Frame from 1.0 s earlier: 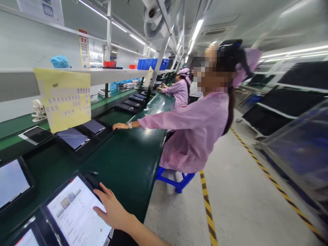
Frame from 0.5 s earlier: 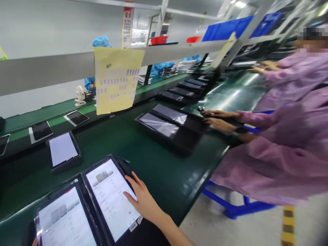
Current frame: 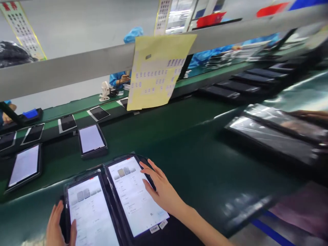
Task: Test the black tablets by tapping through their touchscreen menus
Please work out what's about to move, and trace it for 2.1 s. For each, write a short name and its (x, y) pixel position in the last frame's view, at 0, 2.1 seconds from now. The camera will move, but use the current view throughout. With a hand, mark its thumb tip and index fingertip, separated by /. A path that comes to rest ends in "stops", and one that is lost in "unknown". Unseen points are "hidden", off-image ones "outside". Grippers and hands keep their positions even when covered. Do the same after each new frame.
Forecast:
left hand: (72, 221)/(61, 204) (57, 231)/(60, 217)
right hand: (146, 180)/(141, 176) (153, 184)/(151, 189)

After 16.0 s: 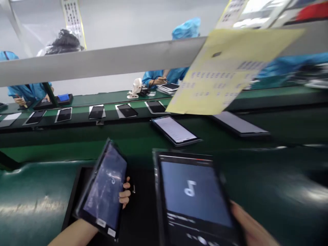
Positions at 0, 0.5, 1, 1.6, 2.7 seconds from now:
black tablet: (104, 189) (100, 187) (101, 188) (99, 197) (103, 192)
black tablet: hidden (157, 187) (150, 189) (133, 191) (133, 191)
left hand: (124, 179)/(128, 181) (118, 188)/(120, 193) (110, 219)/(111, 237) (91, 229)/(80, 193) unknown

